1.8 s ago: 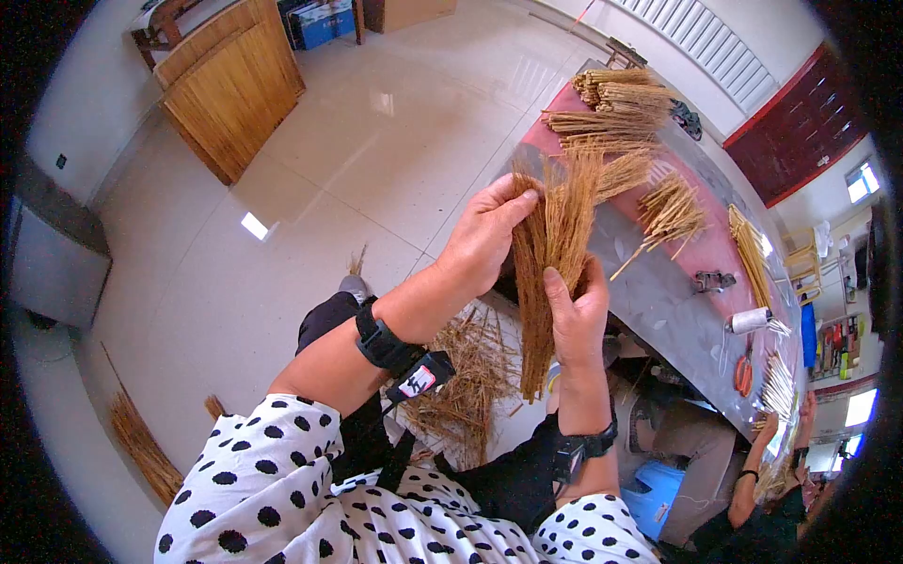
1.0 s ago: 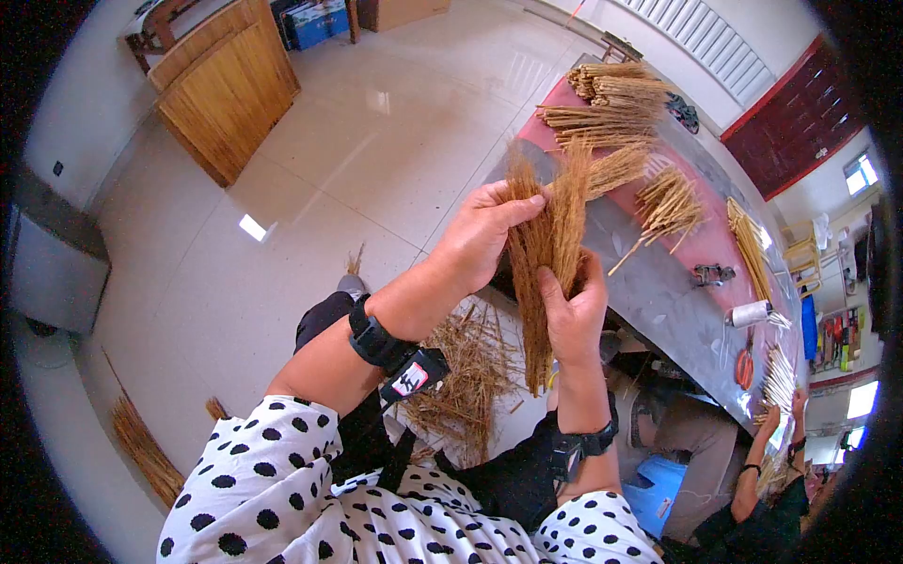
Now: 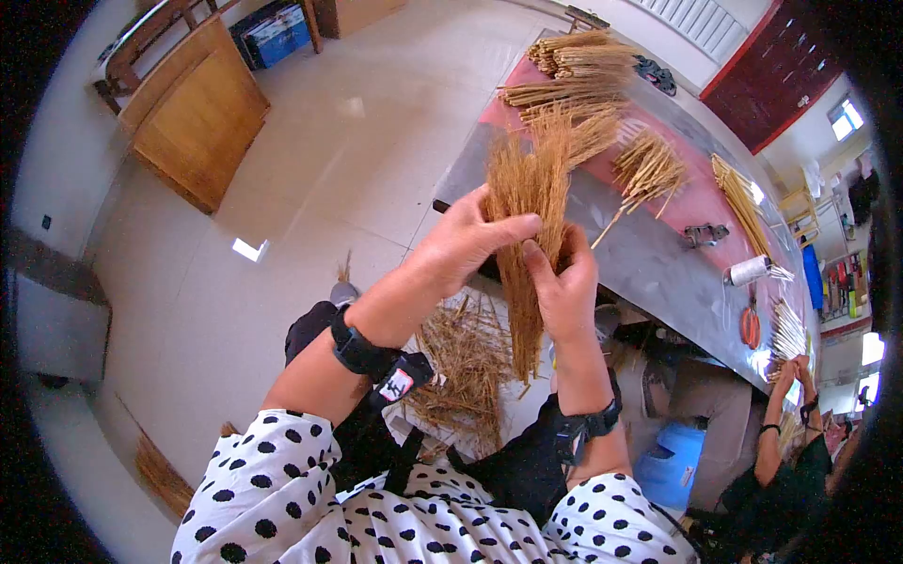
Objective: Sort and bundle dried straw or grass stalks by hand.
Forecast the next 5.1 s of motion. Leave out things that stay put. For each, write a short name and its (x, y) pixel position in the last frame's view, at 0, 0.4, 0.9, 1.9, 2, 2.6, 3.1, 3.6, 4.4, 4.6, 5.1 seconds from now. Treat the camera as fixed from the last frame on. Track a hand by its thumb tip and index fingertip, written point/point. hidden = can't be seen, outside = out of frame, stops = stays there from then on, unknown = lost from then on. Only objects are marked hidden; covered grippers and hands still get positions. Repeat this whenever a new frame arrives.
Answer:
bundle of dried straw stalks: (525, 251) (521, 259) (521, 263) (536, 224) (527, 220) (513, 248) (517, 245) (509, 244) (513, 247) (510, 248) (500, 256)
left hand: (531, 205)/(530, 188) (532, 222)/(537, 203) (526, 218)/(533, 198) (539, 224)/(510, 196) (535, 224)/(506, 195) (514, 209)/(514, 191) (497, 210)/(509, 195) (487, 177)/(503, 170) (526, 216)/(522, 189) (524, 212)/(527, 194) (417, 134)/(444, 138)
right hand: (528, 243)/(542, 229) (536, 241)/(533, 228) (546, 239)/(527, 235) (543, 239)/(555, 227) (533, 241)/(554, 222) (522, 245)/(519, 228) (515, 244)/(517, 231) (506, 252)/(509, 233) (515, 245)/(511, 231) (524, 245)/(512, 232) (511, 250)/(494, 251)

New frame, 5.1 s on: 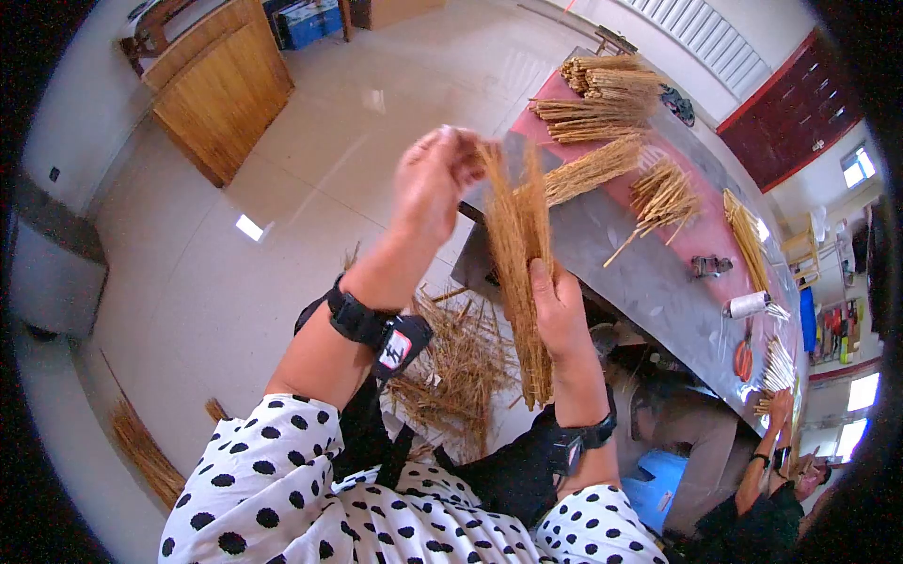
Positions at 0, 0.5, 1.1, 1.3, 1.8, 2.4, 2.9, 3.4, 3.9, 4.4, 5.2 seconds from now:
bundle of dried straw stalks: (525, 262) (559, 264) (553, 264) (555, 256) (556, 251) (550, 247) (547, 251) (557, 252) (537, 255) (537, 258) (545, 247)
left hand: (459, 133)/(485, 141) (559, 242)/(553, 231) (544, 230)/(553, 214) (551, 222)/(554, 213) (549, 204)/(547, 196) (521, 178)/(523, 183) (498, 188)/(499, 177) (513, 198)/(507, 219) (549, 225)/(557, 214) (536, 191)/(548, 201) (550, 234)/(521, 212)
right hand: (536, 258)/(517, 257) (572, 245)/(564, 232) (561, 248)/(558, 231) (552, 254)/(554, 234) (545, 256)/(548, 238) (539, 256)/(544, 237) (535, 259)/(536, 246) (549, 257)/(549, 249) (552, 255)/(531, 247) (562, 254)/(530, 242) (532, 257)/(563, 239)

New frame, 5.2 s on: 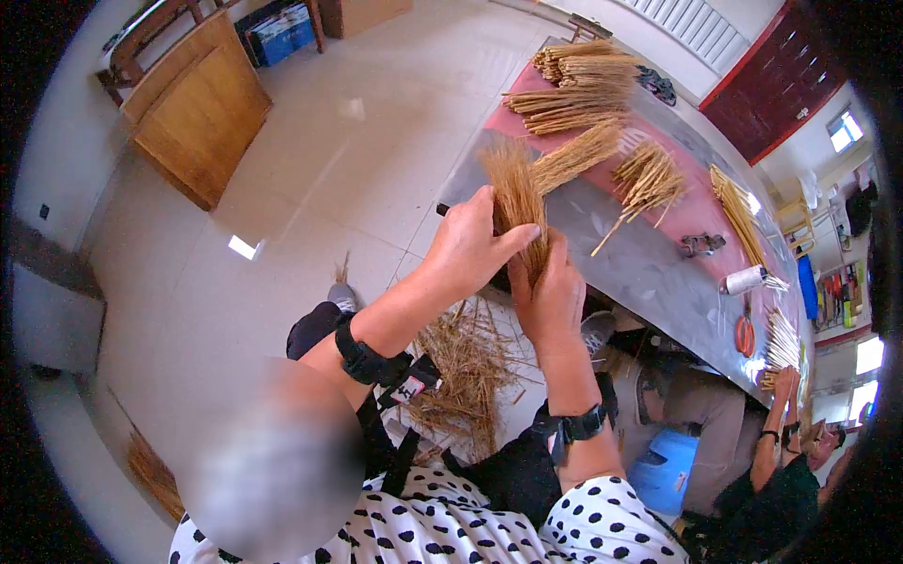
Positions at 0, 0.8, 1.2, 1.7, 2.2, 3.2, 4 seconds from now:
left hand: (529, 229)/(499, 209) (515, 218)/(518, 201) (515, 215)/(523, 194) (520, 219)/(525, 207) (514, 211)/(522, 192) (518, 212)/(516, 182) (541, 230)/(536, 201)
right hand: (514, 254)/(544, 232) (530, 245)/(540, 228) (544, 246)/(541, 234) (532, 247)/(537, 233) (542, 246)/(537, 237) (521, 253)/(535, 234) (530, 244)/(544, 232)

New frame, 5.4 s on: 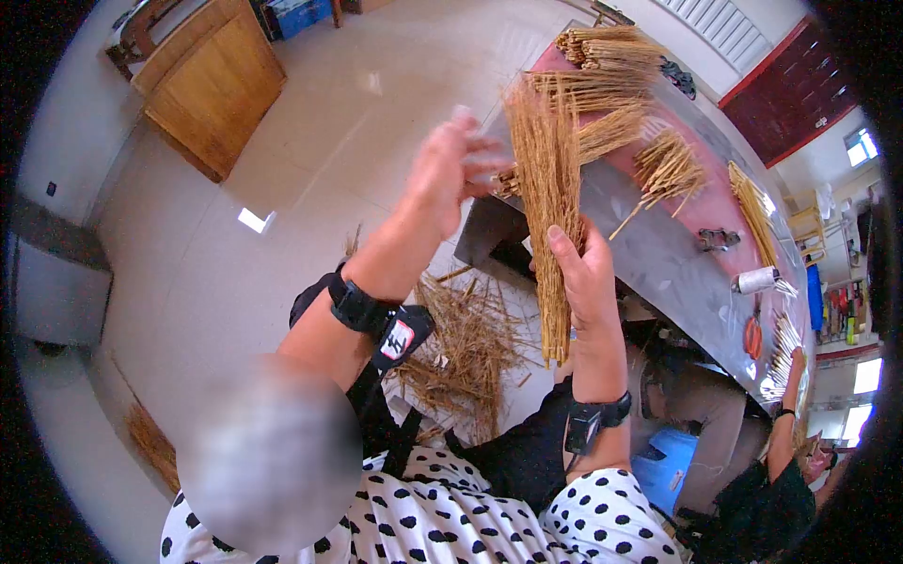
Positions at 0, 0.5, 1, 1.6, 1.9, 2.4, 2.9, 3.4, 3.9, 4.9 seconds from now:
bundle of dried straw stalks: (552, 214) (558, 215) (553, 210) (539, 193) (546, 201) (531, 191) (527, 187) (525, 182) (530, 188) (551, 199)
left hand: (466, 116)/(479, 130) (550, 203)/(553, 186) (538, 186)/(545, 173) (485, 124)/(506, 144) (546, 188)/(546, 176) (540, 181)/(541, 173) (534, 174)/(539, 165) (532, 164)/(533, 143) (538, 178)/(543, 155) (549, 182)/(554, 176)
right hand: (550, 230)/(554, 215) (559, 223)/(554, 210) (547, 232)/(559, 207) (539, 257)/(536, 215) (546, 237)/(550, 209) (523, 246)/(543, 208) (516, 251)/(546, 202) (516, 250)/(529, 225) (521, 244)/(522, 225) (577, 218)/(543, 220)

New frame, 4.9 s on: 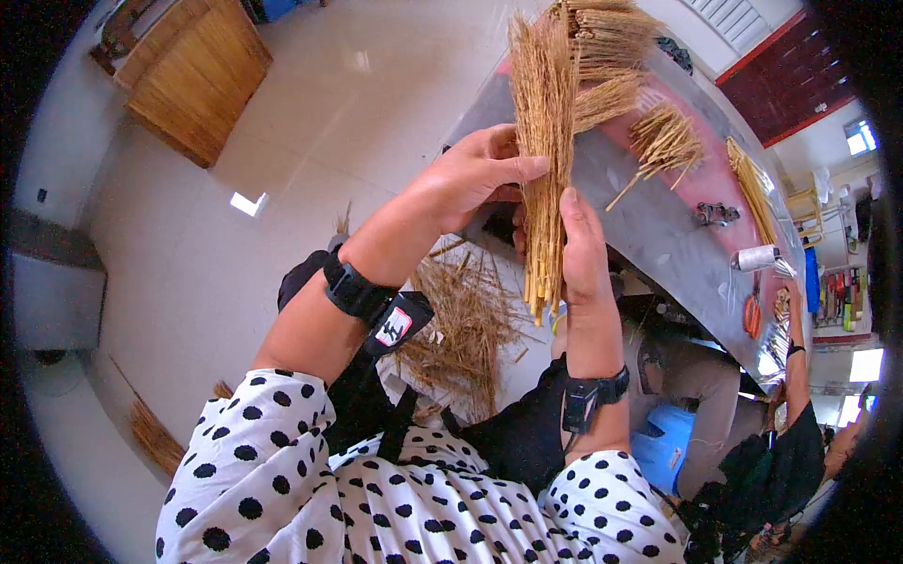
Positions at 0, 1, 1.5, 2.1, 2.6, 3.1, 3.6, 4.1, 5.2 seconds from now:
bundle of dried straw stalks: (545, 166) (542, 171) (521, 157) (625, 166) (638, 157) (632, 142) (587, 152) (583, 147) (569, 148)
left hand: (541, 147)/(547, 142) (542, 147)/(548, 147) (526, 127)/(520, 132) (566, 213)/(559, 226) (570, 257)/(563, 226) (576, 242)/(569, 210) (568, 199)/(565, 168) (563, 183)/(570, 169) (554, 165)/(554, 149)
right hand: (572, 186)/(536, 188) (577, 188)/(516, 196) (563, 193)/(524, 181) (635, 189)/(602, 159) (622, 189)/(610, 161) (594, 192)/(587, 160) (555, 215)/(552, 185) (577, 198)/(548, 184) (547, 199)/(548, 176)

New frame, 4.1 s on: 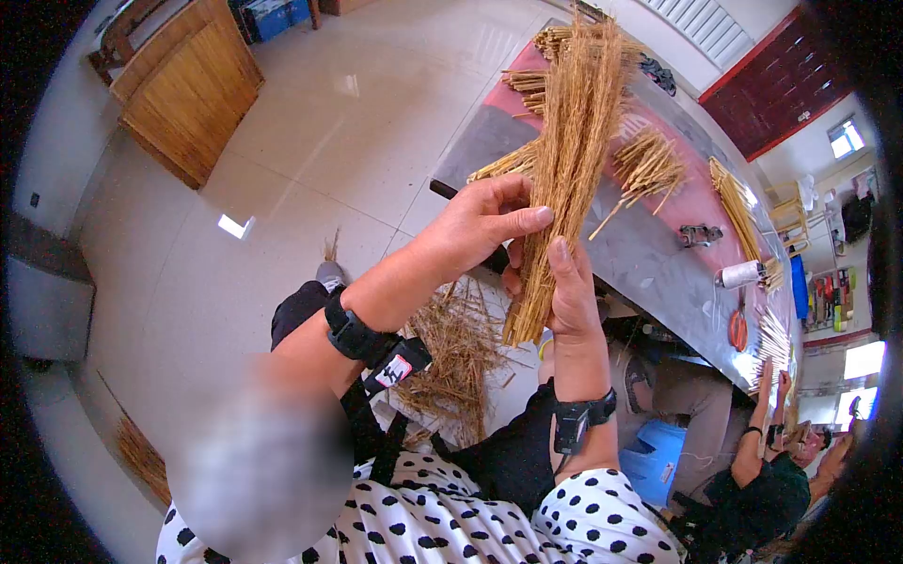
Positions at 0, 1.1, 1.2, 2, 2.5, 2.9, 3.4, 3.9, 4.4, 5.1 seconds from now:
bundle of dried straw stalks: (566, 183) (552, 184) (550, 184) (528, 182) (527, 186) (493, 200) (530, 186) (526, 181) (532, 185) (533, 184)
left hand: (546, 219)/(553, 204) (537, 201)/(538, 185) (536, 198)/(526, 186) (521, 189)/(526, 175) (510, 187)/(518, 167) (407, 102)/(426, 113) (514, 183)/(509, 165) (508, 177)/(521, 160) (391, 97)/(398, 95) (524, 198)/(521, 180)
right hand: (560, 234)/(532, 219) (531, 234)/(532, 210) (528, 236)/(530, 209) (514, 238)/(519, 221) (530, 233)/(521, 216) (499, 254)/(501, 234) (518, 237)/(526, 215) (513, 238)/(526, 215) (517, 235)/(521, 226) (537, 224)/(539, 218)

